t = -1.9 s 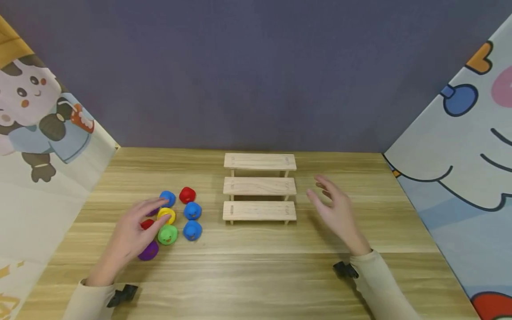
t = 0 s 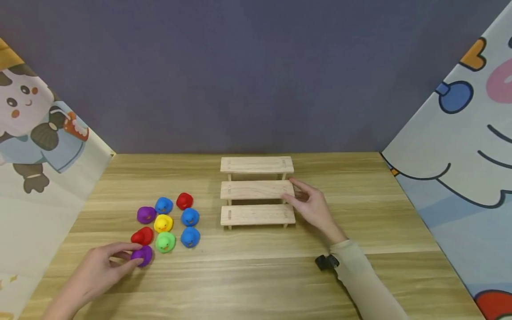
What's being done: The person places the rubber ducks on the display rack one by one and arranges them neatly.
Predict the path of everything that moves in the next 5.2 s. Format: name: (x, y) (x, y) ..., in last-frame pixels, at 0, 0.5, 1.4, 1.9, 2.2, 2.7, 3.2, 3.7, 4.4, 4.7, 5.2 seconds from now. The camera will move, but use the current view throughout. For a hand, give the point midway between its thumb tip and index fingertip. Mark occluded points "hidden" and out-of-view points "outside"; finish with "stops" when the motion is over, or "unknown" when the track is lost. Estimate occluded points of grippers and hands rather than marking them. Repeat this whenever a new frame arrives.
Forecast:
purple rubber duck: (142, 256) (147, 242) (162, 225) (175, 218) (183, 211) (203, 195) (223, 185) (243, 175) (259, 165) (266, 164) (273, 162)
left hand: (140, 259) (145, 246) (160, 230) (173, 222) (182, 216) (204, 199) (225, 186) (245, 175) (263, 166) (270, 163) (279, 157)

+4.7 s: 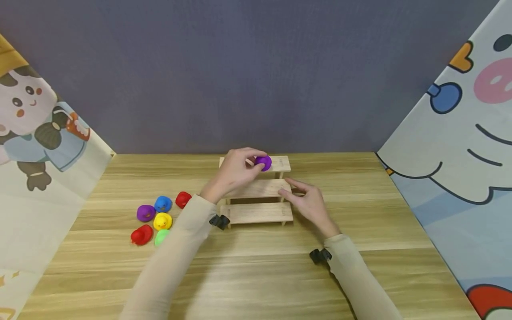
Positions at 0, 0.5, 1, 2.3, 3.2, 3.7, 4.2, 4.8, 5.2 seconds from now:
left hand: (267, 161) (276, 156) (280, 156) (271, 160) (248, 173) (236, 182) (217, 192) (187, 207) (171, 214)

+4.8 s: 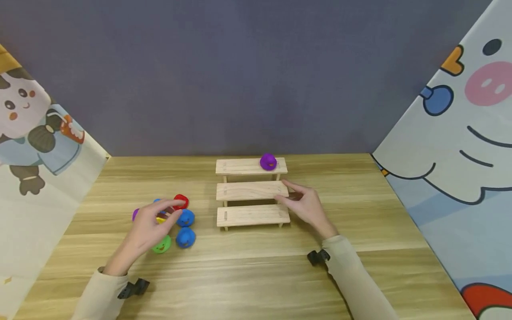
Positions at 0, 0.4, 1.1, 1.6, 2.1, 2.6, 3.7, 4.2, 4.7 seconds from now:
red rubber duck: (138, 237) (138, 237) (138, 237) (138, 237) (138, 236) (139, 235) (139, 234) (143, 227) (149, 219)
left hand: (183, 210) (168, 217) (142, 230) (140, 235) (140, 238) (140, 239) (138, 240) (143, 231) (150, 223)

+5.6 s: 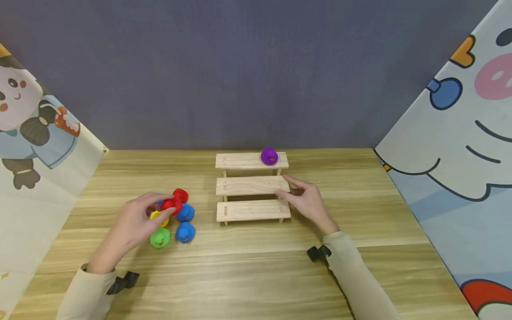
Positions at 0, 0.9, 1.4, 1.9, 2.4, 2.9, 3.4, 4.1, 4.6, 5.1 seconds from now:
red rubber duck: (171, 206) (191, 195) (204, 188) (215, 182) (224, 173) (235, 164) (245, 160) (250, 158) stops
left hand: (174, 207) (194, 196) (207, 189) (219, 181) (228, 172) (237, 162) (251, 158) (259, 155) stops

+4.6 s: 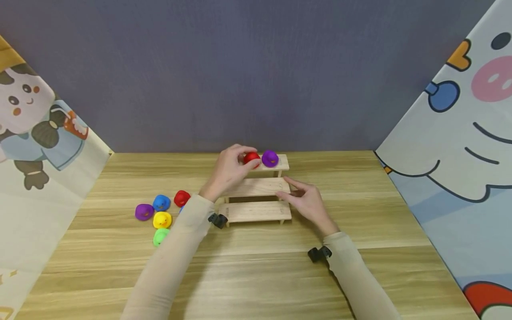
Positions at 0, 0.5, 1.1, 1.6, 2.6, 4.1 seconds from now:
left hand: (260, 157) (257, 157) (237, 163) (216, 171) (175, 187) (146, 212)

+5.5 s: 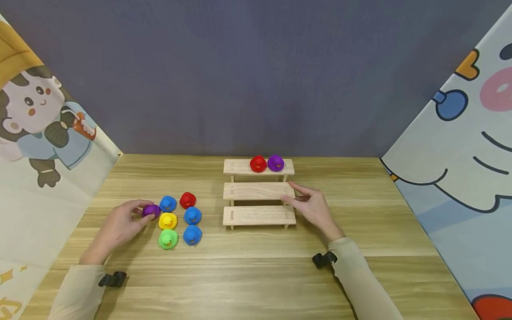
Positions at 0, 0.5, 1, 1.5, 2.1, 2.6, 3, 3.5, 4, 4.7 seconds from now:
purple rubber duck: (151, 212) (153, 205) (155, 203) (159, 198) (169, 195) (182, 188) (194, 183) (206, 177) (216, 171) (229, 165)
left hand: (152, 213) (151, 206) (153, 204) (157, 200) (167, 197) (182, 191) (193, 185) (206, 179) (216, 173) (230, 167)

